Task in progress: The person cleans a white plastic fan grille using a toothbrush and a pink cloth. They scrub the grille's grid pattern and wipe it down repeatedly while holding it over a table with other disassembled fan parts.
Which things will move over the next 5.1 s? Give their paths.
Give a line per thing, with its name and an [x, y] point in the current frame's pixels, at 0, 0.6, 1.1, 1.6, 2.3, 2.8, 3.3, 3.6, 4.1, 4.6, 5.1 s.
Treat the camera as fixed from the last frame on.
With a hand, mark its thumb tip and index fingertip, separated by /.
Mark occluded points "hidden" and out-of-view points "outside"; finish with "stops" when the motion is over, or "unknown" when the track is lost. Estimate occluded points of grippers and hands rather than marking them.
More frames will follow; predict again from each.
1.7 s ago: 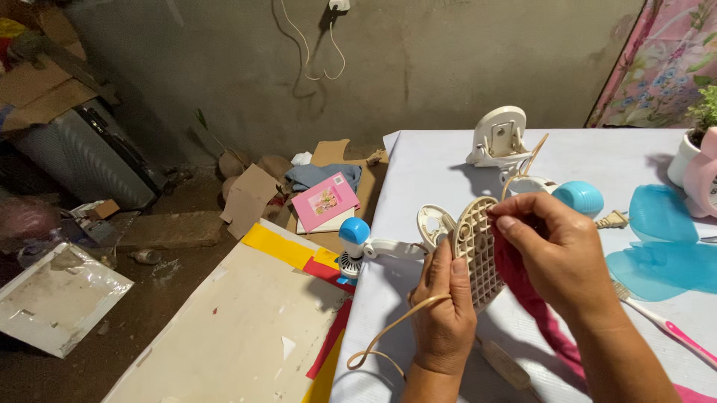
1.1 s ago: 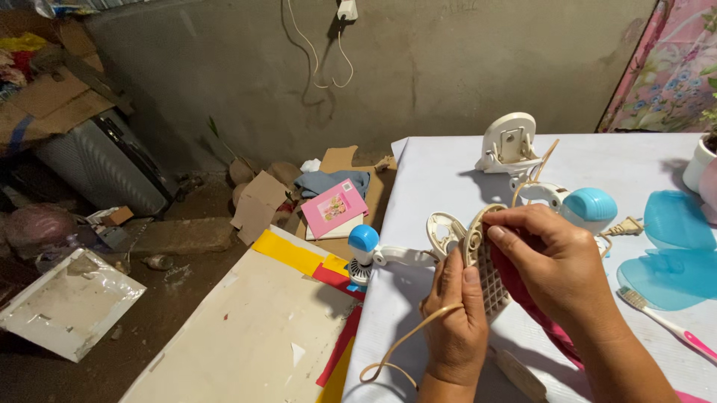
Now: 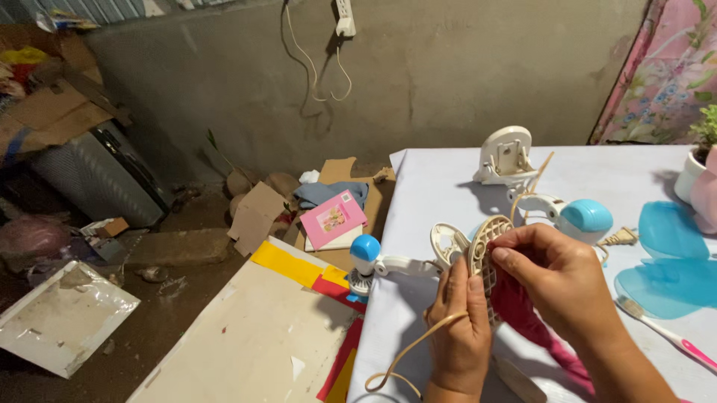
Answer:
white clip fan with grid base and blue motor cap: [484, 252] [489, 243] [490, 244] [486, 264] [490, 265] [494, 255] [495, 256] [498, 259] [497, 264] [500, 258] [493, 272]
pink cloth: [538, 332] [510, 327] [516, 342] [570, 379] outside outside outside outside outside outside outside
left hand: [475, 279]/[462, 255] [473, 278]/[464, 253] [473, 279]/[468, 254] [461, 273]/[464, 258] [466, 277]/[474, 259] [468, 277]/[477, 264] [472, 278]/[479, 263] [476, 279]/[480, 264] [473, 278]/[478, 263] [480, 279]/[484, 265] [468, 279]/[476, 263]
right hand: [500, 252]/[496, 242] [487, 274]/[487, 264] [490, 267]/[490, 267] [516, 281]/[507, 276] [496, 284]/[492, 282] [484, 286]/[488, 277] [489, 284]/[494, 279] [495, 298]/[488, 285] [499, 289]/[500, 282] [495, 290]/[498, 279] [522, 277]/[521, 267]

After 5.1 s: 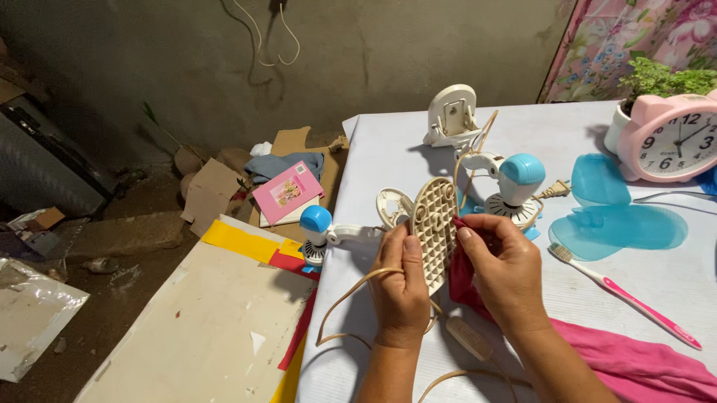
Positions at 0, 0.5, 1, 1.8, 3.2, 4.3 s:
pink cloth: [594, 349] [600, 352] [612, 352] [611, 353] [583, 348] [582, 345]
left hand: [409, 239]/[418, 222] [423, 240]/[426, 225] [419, 240]/[424, 229] [406, 233]/[415, 239] [405, 237]/[412, 231] [410, 236]/[417, 234]
right hand: [464, 233]/[464, 224] [457, 234]/[458, 225] [461, 239]/[462, 230] [464, 244]/[458, 235] [434, 256]/[432, 246] [444, 246]/[459, 236]

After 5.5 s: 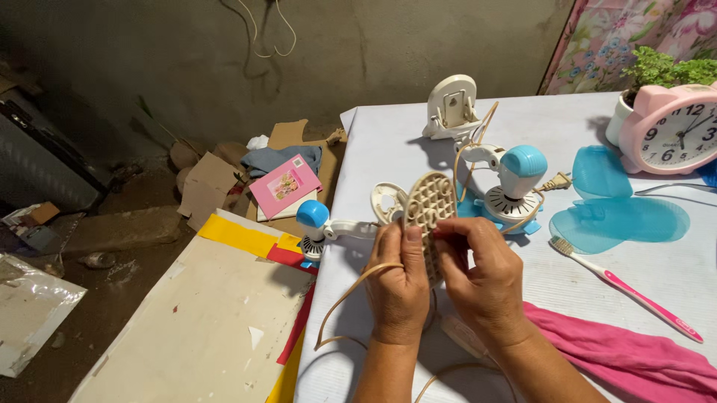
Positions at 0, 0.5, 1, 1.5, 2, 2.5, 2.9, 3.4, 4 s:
white clip fan with grid base and blue motor cap: [429, 215] [435, 223] [425, 220] [430, 217] [429, 220] [415, 222] [418, 217] [428, 214] [422, 216]
pink cloth: [588, 343] [605, 344] [605, 344] [592, 342] [572, 340] [574, 339] [569, 335] [567, 333] [560, 336]
left hand: [413, 228]/[415, 229] [415, 226]/[415, 228] [401, 226]/[407, 228] [405, 227]/[412, 228] [400, 229]/[408, 225] [384, 222]/[397, 223] [388, 222]/[401, 220] [404, 225]/[409, 222] [394, 223]/[405, 226]
right hand: [442, 244]/[445, 229] [459, 232]/[473, 223] [444, 252]/[451, 237] [428, 267]/[433, 252] [422, 266]/[423, 256] [442, 255]/[439, 253] [424, 252]/[424, 245] [429, 248]/[435, 243] [419, 260]/[424, 251]

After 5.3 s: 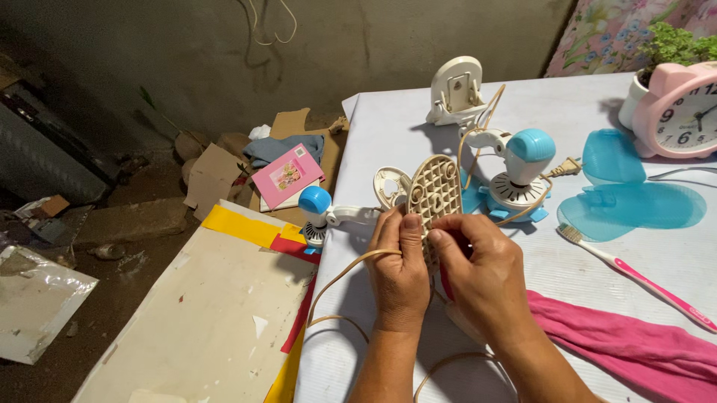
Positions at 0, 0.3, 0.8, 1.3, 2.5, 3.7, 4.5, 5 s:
white clip fan with grid base and blue motor cap: [434, 204] [433, 204] [438, 208] [430, 213] [418, 213] [426, 215] stops
pink cloth: [588, 334] [589, 333] [586, 332] [592, 335] [599, 334] [614, 339] [624, 342] [602, 338]
left hand: [413, 215]/[419, 213] [412, 215]/[419, 212] [420, 218]/[426, 210] [408, 215]/[415, 215] [390, 212]/[401, 228] [398, 214]/[405, 225] [404, 215]/[410, 213] [405, 215]/[411, 221]
right hand: [436, 235]/[439, 229] [441, 231]/[446, 222] [448, 240]/[454, 240] [446, 232]/[449, 228] [453, 230]/[453, 222] [462, 233]/[465, 236] [458, 239]/[457, 245] [449, 232]/[453, 231]

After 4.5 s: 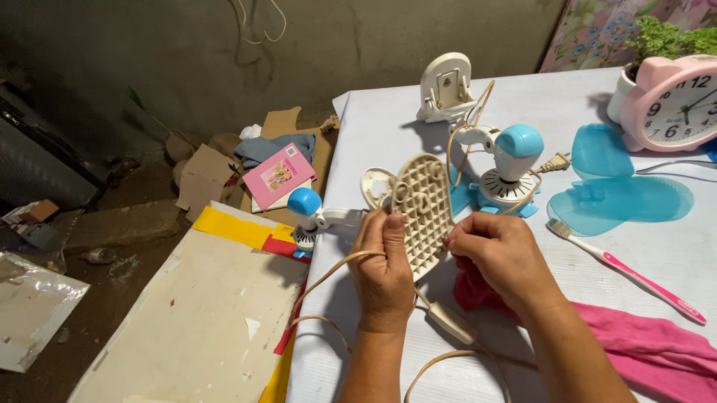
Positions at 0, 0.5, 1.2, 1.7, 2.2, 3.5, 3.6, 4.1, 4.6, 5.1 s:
white clip fan with grid base and blue motor cap: [421, 214] [421, 211] [417, 213] [418, 209] [422, 209] [420, 203] [419, 203] [419, 204] [394, 202] [377, 201]
pink cloth: [614, 336] [593, 333] [605, 333] [582, 329] [591, 332] [576, 326] [575, 327] [580, 329] [577, 321] [576, 338]
left hand: [396, 213]/[402, 211] [397, 214]/[404, 219] [389, 214]/[396, 215] [393, 213]/[399, 222] [400, 215]/[404, 210] [393, 214]/[403, 220] [392, 213]/[403, 221] [391, 214]/[400, 211] [369, 209]/[376, 204] [349, 209]/[365, 207]
right hand: [451, 237]/[450, 243] [442, 230]/[445, 229] [444, 237]/[448, 244] [434, 238]/[436, 240] [432, 242]/[441, 247] [417, 254]/[421, 259] [419, 255]/[424, 258] [417, 262]/[421, 263] [433, 224]/[432, 226] [427, 232]/[430, 231]

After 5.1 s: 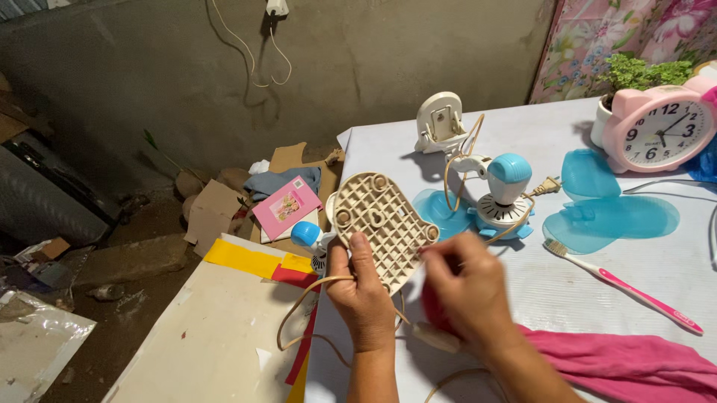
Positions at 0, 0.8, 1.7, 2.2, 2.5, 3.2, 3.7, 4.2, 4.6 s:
white clip fan with grid base and blue motor cap: [382, 228] [392, 227] [398, 231] [395, 229] [392, 230] [380, 224] [390, 224] [399, 227] [411, 230]
pink cloth: [577, 354] [565, 355] [566, 361] [562, 354] [577, 357] [594, 360] [582, 357] [585, 360] [593, 356]
left hand: [357, 237]/[371, 235] [371, 240]/[382, 239] [380, 236]/[382, 234] [373, 236]/[375, 235] [367, 235]/[371, 231] [353, 241]/[367, 230] [364, 242]/[378, 232] [375, 240]/[388, 239] [384, 241]/[396, 240]
right hand: [430, 256]/[432, 255] [417, 278]/[422, 271] [414, 272]/[419, 273] [405, 292]/[407, 284] [428, 268]/[422, 273] [433, 251]/[426, 251] [426, 253]/[430, 253] [429, 257]/[429, 256] [434, 263]/[441, 258]

